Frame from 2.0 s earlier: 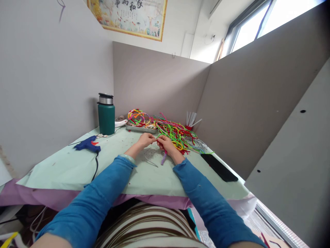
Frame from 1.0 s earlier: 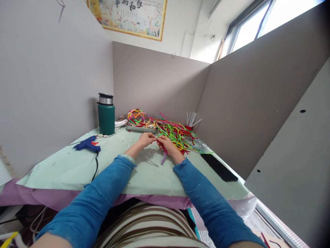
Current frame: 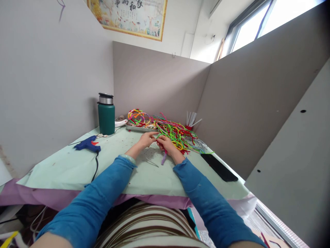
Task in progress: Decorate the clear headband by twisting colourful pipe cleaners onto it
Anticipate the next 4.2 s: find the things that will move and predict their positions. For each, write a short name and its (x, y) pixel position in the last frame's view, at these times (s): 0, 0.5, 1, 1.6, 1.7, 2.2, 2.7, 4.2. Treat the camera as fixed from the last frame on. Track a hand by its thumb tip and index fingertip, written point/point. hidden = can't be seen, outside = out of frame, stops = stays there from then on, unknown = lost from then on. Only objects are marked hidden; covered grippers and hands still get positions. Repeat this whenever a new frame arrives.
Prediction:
left hand: (157, 139)/(158, 134) (157, 139)/(157, 138) (158, 138)/(155, 140) (154, 141)/(156, 139) (154, 140)/(155, 139) (158, 139)/(156, 141) stops

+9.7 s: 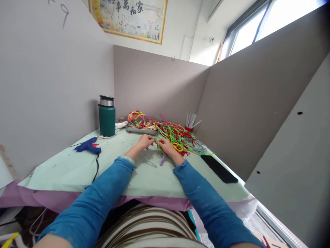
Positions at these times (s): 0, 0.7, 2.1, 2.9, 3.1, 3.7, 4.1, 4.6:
right hand: (155, 141)/(157, 145) (154, 143)/(157, 147) (160, 137)/(160, 142) (164, 137)/(161, 139) (165, 136)/(163, 138) (159, 137)/(159, 140) (157, 139)/(158, 144) (158, 141)/(156, 143)

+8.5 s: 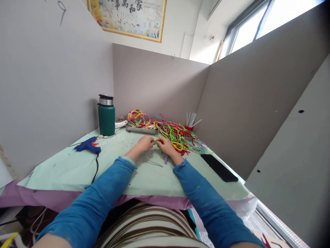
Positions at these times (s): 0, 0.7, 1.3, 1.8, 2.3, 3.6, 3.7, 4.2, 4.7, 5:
right hand: (157, 142)/(156, 143) (157, 142)/(157, 145) (157, 142)/(156, 144) (155, 143)/(155, 144) (154, 141)/(155, 145) (160, 135)/(159, 147) (160, 135)/(159, 146) (159, 135)/(158, 142) (162, 134)/(158, 142) (156, 139)/(158, 145)

